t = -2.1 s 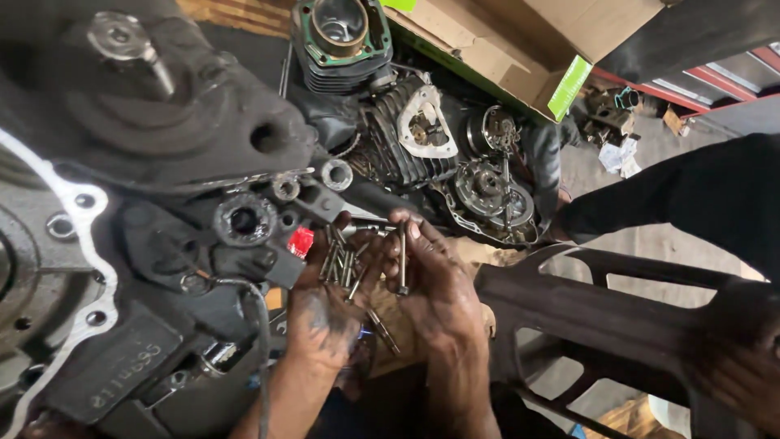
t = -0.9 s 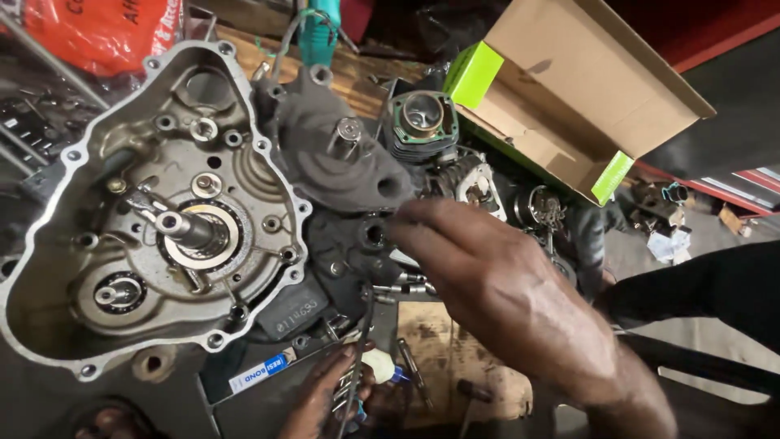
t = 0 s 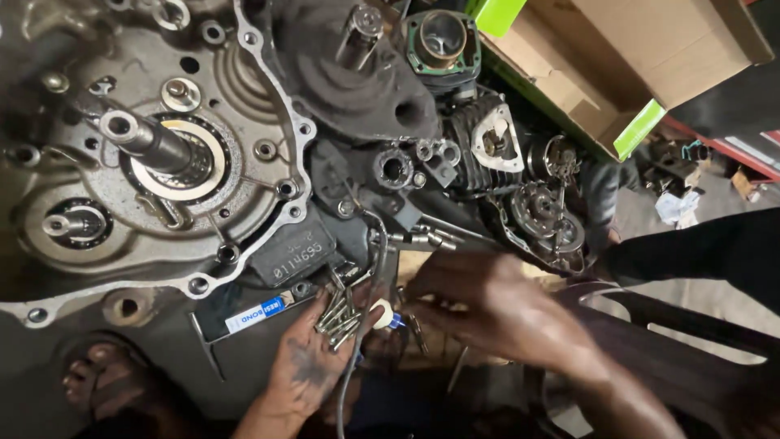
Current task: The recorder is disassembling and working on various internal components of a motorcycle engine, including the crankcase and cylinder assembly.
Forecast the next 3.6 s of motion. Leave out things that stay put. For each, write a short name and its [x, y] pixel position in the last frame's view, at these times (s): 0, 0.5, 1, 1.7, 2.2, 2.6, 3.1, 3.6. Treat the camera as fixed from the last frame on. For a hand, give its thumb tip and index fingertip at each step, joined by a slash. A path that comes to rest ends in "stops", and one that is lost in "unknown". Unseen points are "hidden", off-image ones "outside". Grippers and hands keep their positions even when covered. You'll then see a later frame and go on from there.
long steel flange bolt: hidden hidden [397, 285] hidden hidden [741, 90] [689, 92] [632, 106]
left hand: [321, 292]/[349, 284] [325, 299]/[342, 295] [317, 289]/[352, 285] [320, 285]/[350, 276] [319, 286]/[346, 280] [326, 284]/[354, 279] [327, 285]/[355, 280] [317, 277]/[348, 288]
right hand: [416, 302]/[410, 287] [430, 273]/[366, 281] [392, 307]/[385, 283] [675, 227]/[687, 187] [701, 174]/[719, 140] [759, 155]/outside [742, 133]/[739, 118] [657, 130]/[676, 118]

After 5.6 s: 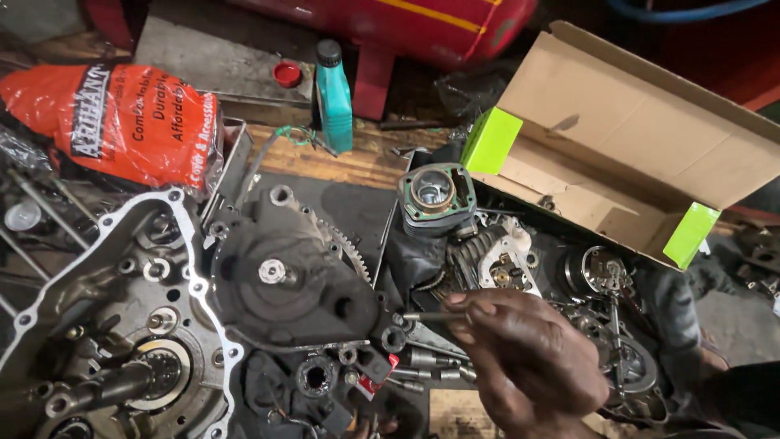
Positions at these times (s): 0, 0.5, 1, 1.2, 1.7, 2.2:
long steel flange bolt: [436, 317] outside outside outside hidden hidden
right hand: [463, 319]/[484, 310] outside/[354, 437] unknown

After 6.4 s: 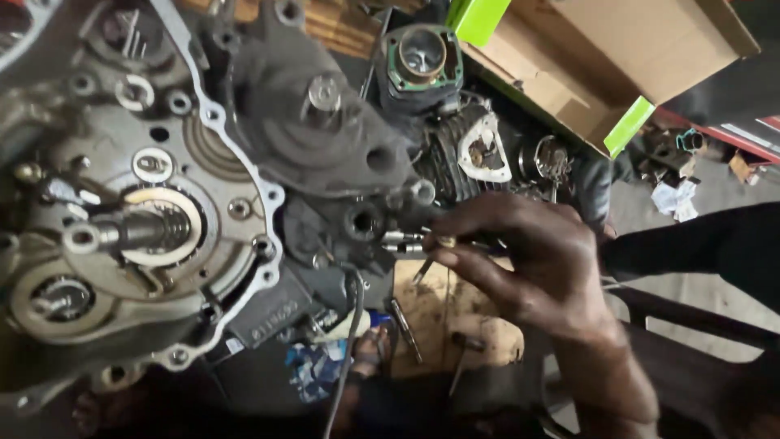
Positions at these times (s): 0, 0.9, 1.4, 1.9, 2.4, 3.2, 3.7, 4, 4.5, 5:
long steel flange bolt: [430, 260] [384, 409] outside outside outside [413, 248] [391, 246] [380, 254] [332, 415] outside
right hand: [451, 257]/[449, 230] [404, 252]/[401, 239] [449, 431]/[432, 409] outside outside [447, 241]/[457, 225] [420, 235]/[422, 214] [413, 260]/[418, 245] [417, 288]/[390, 264] outside

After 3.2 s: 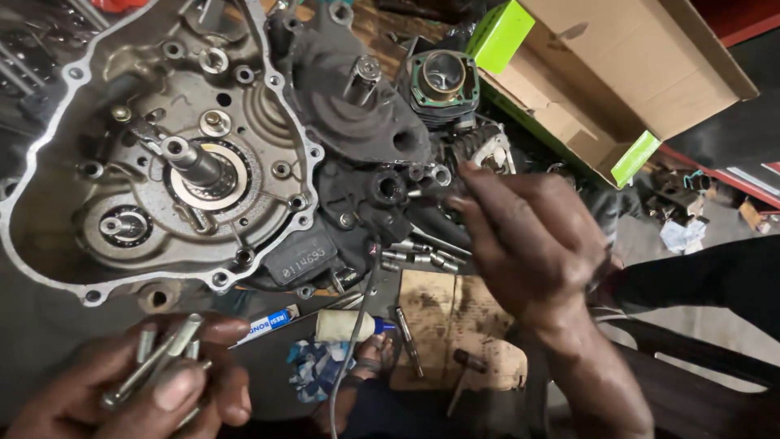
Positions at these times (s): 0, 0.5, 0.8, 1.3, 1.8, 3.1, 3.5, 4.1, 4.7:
bunch of steel bolts: [161, 363] [157, 379] [174, 379] [168, 400] [238, 399] [248, 427] [236, 405] [247, 413] [297, 429]
long steel flange bolt: [435, 191] [416, 187] [408, 187] [363, 305] outside hidden hidden hidden hidden
steel flange bolt: hidden hidden hidden hidden hidden hidden [382, 322] [295, 377] hidden
left hand: [188, 374]/[208, 336] [130, 376]/[213, 336] [136, 328]/[239, 310] [101, 328]/[232, 316] [188, 349]/[280, 333] [248, 389]/[292, 381] [238, 389]/[276, 381] [237, 370]/[306, 343] outside/[319, 403]
right hand: [464, 189]/[476, 167] [442, 181]/[447, 156] [435, 197]/[443, 175] [435, 231]/[415, 201] outside/[308, 438] outside/[257, 414] [408, 373]/[385, 331] [343, 407]/[323, 374] [306, 428]/[269, 395]

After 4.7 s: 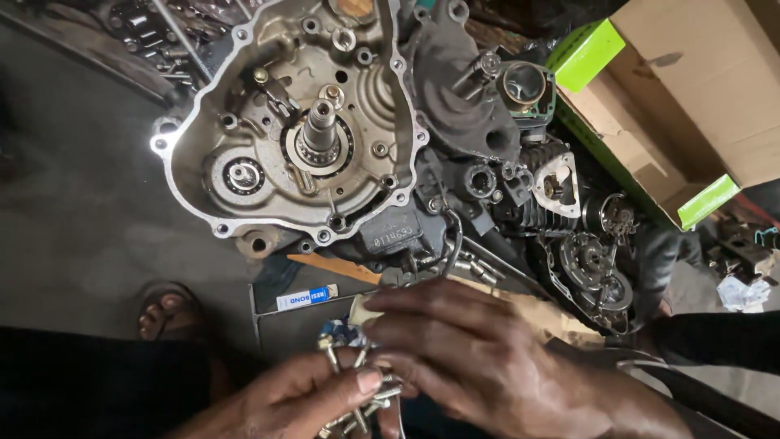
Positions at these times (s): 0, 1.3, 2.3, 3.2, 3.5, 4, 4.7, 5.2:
bunch of steel bolts: [360, 390] [313, 366] [310, 355] [307, 350] [306, 351] [337, 351] [287, 350] [254, 347]
steel flange bolt: hidden [413, 319] hidden [489, 237] hidden hidden hidden hidden
left hand: [351, 408]/[380, 372] [322, 353]/[353, 346] [318, 330]/[348, 333] [309, 329]/[346, 336] [308, 333]/[345, 336] [338, 321]/[386, 322] [288, 312]/[347, 311] [260, 314]/[301, 332]
right hand: [397, 380]/[372, 343] [455, 351]/[425, 312] [481, 261]/[481, 238] [493, 257]/[500, 244] [490, 244]/[492, 234] [479, 346]/[470, 322] [381, 356]/[375, 330] [486, 319]/[483, 315]

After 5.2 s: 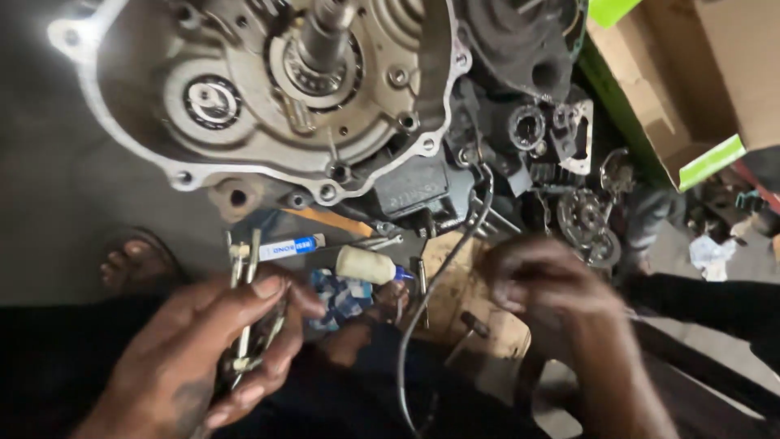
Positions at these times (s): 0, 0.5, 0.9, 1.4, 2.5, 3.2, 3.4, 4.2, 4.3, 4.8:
bunch of steel bolts: [250, 323] [277, 349] [290, 334] [285, 322] [291, 353] [288, 357] [286, 358] [286, 362] [291, 359] [260, 363]
steel flange bolt: hidden hidden hidden hidden [482, 310] [395, 247] [390, 238] hidden hidden hidden
left hand: [259, 285]/[306, 308] [295, 314]/[316, 337] [297, 300]/[338, 320] [271, 283]/[333, 279] [279, 304]/[334, 307] [276, 302]/[341, 298] [273, 305]/[340, 299] [262, 313]/[325, 286] [277, 304]/[330, 283] [244, 307]/[329, 275]
right hand: [512, 312]/[511, 309] [389, 299]/[388, 287] [391, 291]/[377, 270] [498, 308]/[496, 301] [479, 329]/[489, 285] [414, 250]/[425, 255] [411, 246]/[414, 246] [355, 384]/[302, 364] [349, 388]/[287, 347] [384, 327]/[365, 300]

